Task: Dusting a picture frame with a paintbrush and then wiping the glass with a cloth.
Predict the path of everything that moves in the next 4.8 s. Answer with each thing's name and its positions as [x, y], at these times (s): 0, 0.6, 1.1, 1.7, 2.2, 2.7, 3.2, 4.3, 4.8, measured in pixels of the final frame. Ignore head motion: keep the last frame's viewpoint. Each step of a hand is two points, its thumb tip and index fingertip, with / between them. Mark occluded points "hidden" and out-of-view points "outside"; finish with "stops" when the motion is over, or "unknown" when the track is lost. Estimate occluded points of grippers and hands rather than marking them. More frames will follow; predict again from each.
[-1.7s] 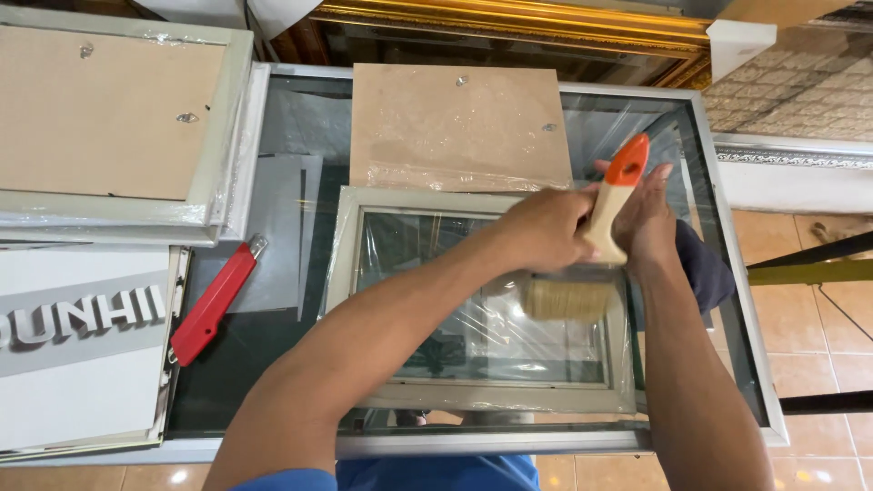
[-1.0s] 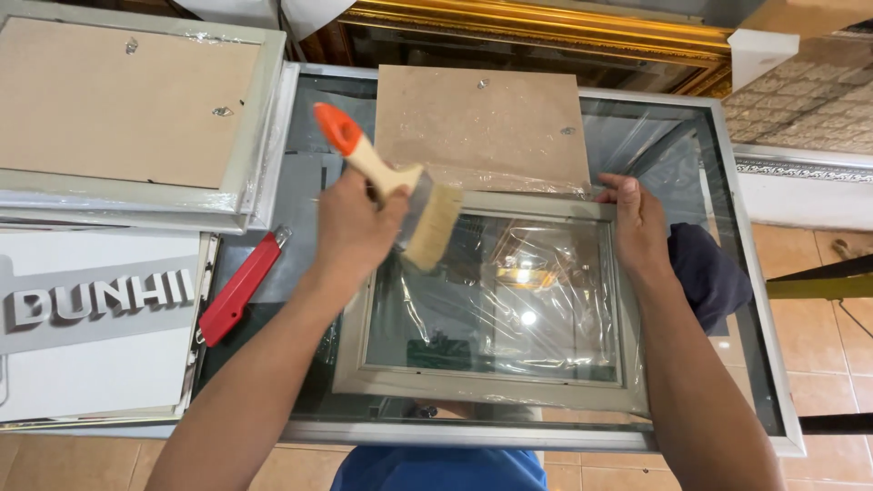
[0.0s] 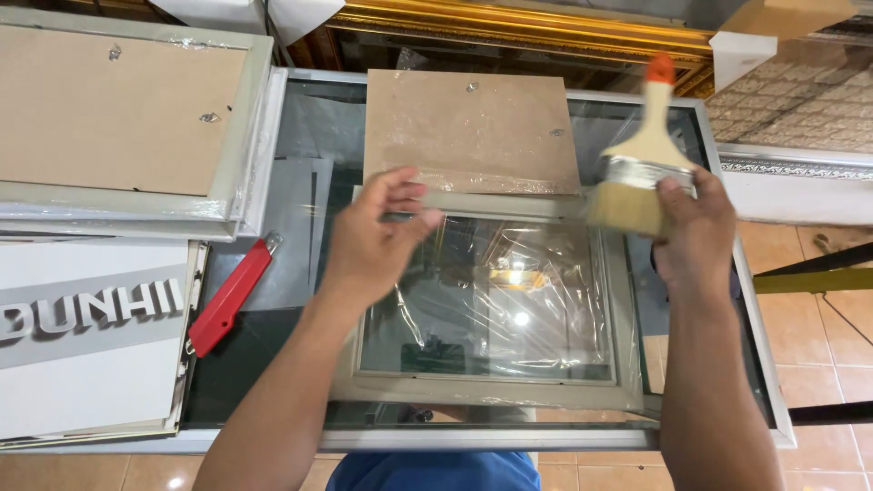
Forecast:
paintbrush with orange-tipped handle: [647, 158] [666, 172] stops
dark navy cloth: [696, 270] [696, 270] [711, 240] [549, 256] [447, 244] [573, 266] [382, 241] [564, 282] [406, 252]
left hand: [437, 219]/[415, 172] [360, 191]/[345, 178] [364, 192]/[354, 192] [362, 192]/[355, 193] [362, 192]/[352, 192] [361, 191]/[352, 193] [369, 191]/[360, 191] stops
right hand: [671, 182]/[677, 162] [697, 208]/[724, 176] [723, 220]/[731, 213] [555, 279]/[571, 257] [451, 245]/[467, 216] [578, 266]/[589, 246] [373, 264]/[379, 232] [559, 284]/[576, 259] [402, 273]/[400, 235]

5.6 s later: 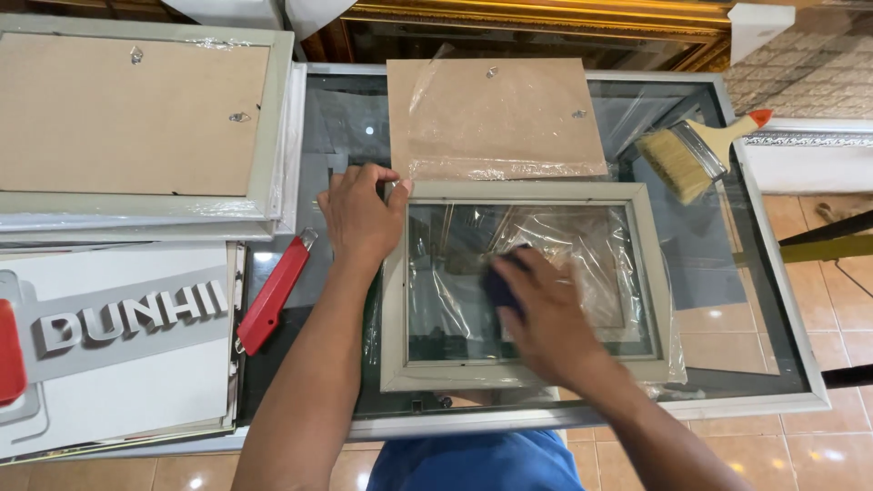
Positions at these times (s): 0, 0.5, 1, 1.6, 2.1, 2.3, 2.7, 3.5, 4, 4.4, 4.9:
dark navy cloth: [506, 282] [432, 257] [592, 243] [605, 235] [431, 229] [580, 232] [464, 229] [425, 230] [605, 302] [440, 279] [593, 268]
right hand: [505, 315]/[496, 262] [423, 286]/[419, 240] [571, 257]/[592, 219] [598, 247]/[607, 212] [432, 250]/[423, 214] [569, 248]/[575, 216] [454, 257]/[454, 219] [430, 245]/[417, 221] [603, 331]/[583, 304] [446, 307]/[429, 260] [586, 288]/[594, 254]

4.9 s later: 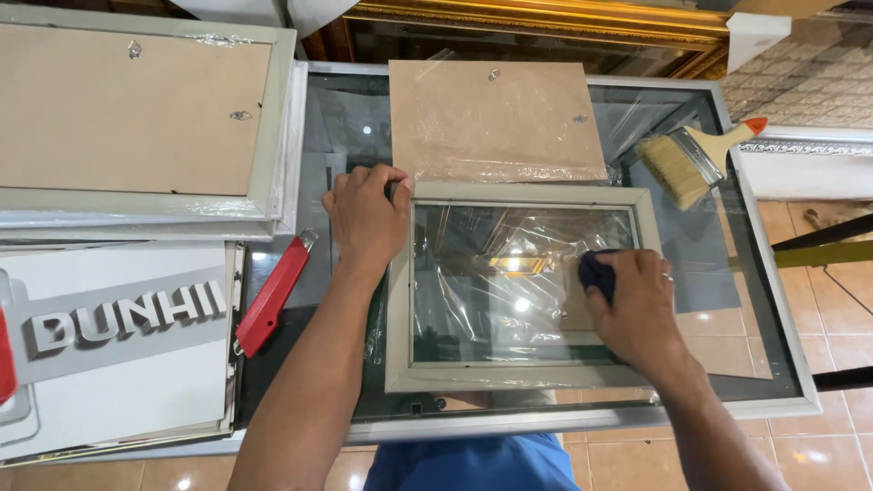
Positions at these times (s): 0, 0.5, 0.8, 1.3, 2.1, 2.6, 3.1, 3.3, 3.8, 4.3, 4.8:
dark navy cloth: [597, 274] [560, 240] [517, 234] [617, 238] [606, 237] [568, 265] [427, 219] [430, 297] [621, 311] [504, 282] [430, 254]
right hand: [591, 294]/[598, 259] [554, 256]/[560, 227] [501, 256]/[512, 221] [607, 252]/[624, 222] [588, 253]/[611, 225] [562, 289]/[573, 251] [426, 237]/[428, 208] [437, 324]/[427, 299] [623, 330]/[614, 319] [508, 310]/[500, 284] [429, 268]/[428, 240]

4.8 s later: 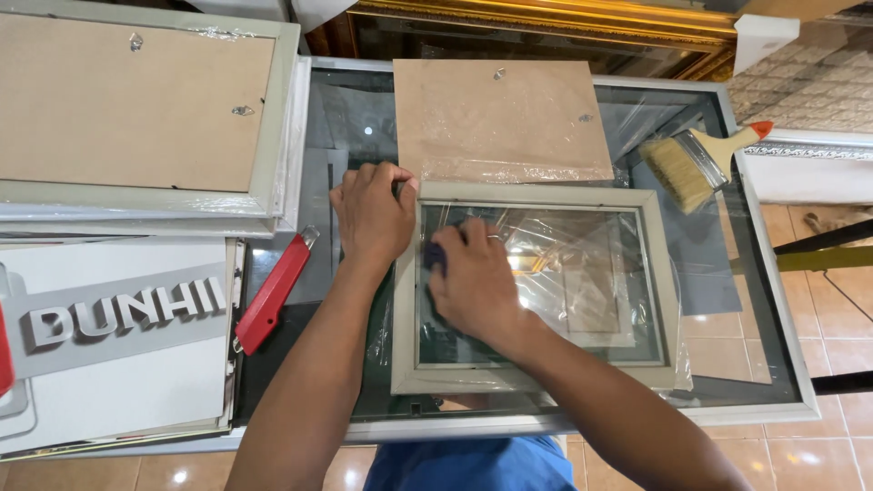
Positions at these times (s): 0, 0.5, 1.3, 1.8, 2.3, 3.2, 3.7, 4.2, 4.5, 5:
dark navy cloth: [436, 255] [596, 252] [515, 241] [442, 352] [501, 243] [531, 244] [453, 237] [634, 247] [626, 251] [615, 344]
left hand: [414, 185]/[405, 184] [414, 183]/[408, 185] [417, 183]/[410, 181] [412, 185]/[406, 182] [416, 185]/[408, 184] [422, 195]/[418, 184] [426, 191]/[416, 176] [430, 195]/[410, 167] [424, 197]/[412, 188] [421, 196]/[411, 186]
right hand: [436, 269]/[435, 241] [583, 261]/[600, 239] [507, 255]/[512, 228] [443, 383]/[437, 365] [499, 243]/[488, 229] [529, 258]/[527, 227] [454, 257]/[458, 226] [624, 247]/[628, 222] [615, 248]/[624, 224] [620, 376]/[606, 328]

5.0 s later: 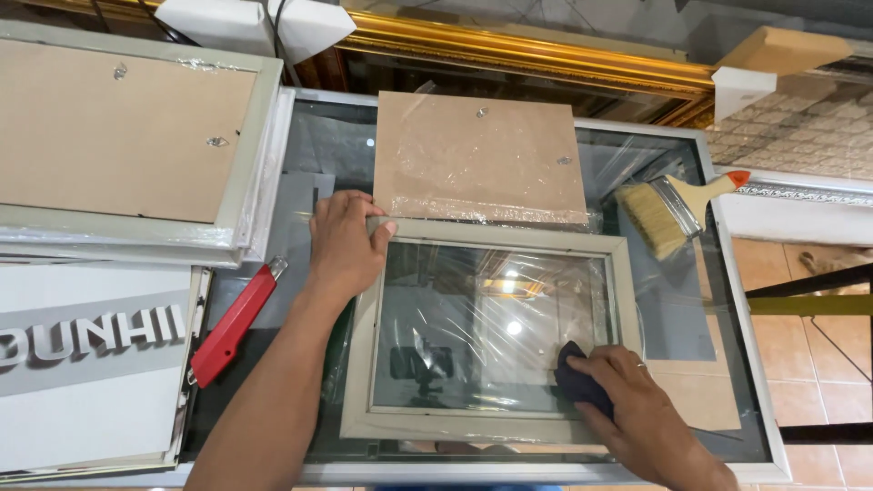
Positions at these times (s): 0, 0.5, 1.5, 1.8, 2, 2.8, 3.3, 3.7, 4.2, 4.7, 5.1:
dark navy cloth: [581, 381] [387, 346] [510, 348] [515, 312] [514, 318] [507, 347] [509, 323] [603, 290] [393, 272] [581, 300] [412, 301]
left hand: [387, 227]/[377, 216] [381, 226]/[373, 216] [514, 374]/[510, 312] [487, 321]/[468, 305] [509, 358]/[486, 295] [506, 357]/[516, 320] [500, 325]/[503, 277] [365, 219]/[357, 218] [376, 227]/[368, 218] stops
right hand: [587, 414]/[573, 364] [398, 377]/[377, 338] [529, 348]/[514, 294] [530, 327]/[532, 295] [516, 332]/[521, 305] [517, 342]/[525, 294] [507, 330]/[494, 307] [600, 278]/[609, 290] [380, 261]/[402, 247] [569, 292]/[582, 293] [388, 294]/[416, 282]

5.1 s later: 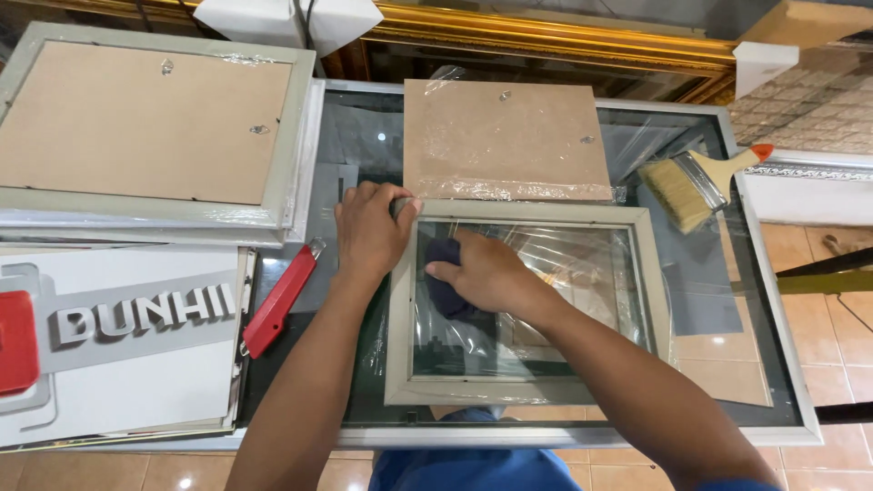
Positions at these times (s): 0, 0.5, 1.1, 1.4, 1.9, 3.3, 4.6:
dark navy cloth: [450, 278] [573, 304] [620, 329] [524, 324] [609, 326] [453, 273] [509, 265]
right hand: [429, 270]/[453, 261] [547, 296]/[576, 291] [613, 321]/[627, 318] [502, 320]/[531, 308] [589, 316]/[619, 313] [445, 266]/[462, 251] [503, 256]/[520, 248]

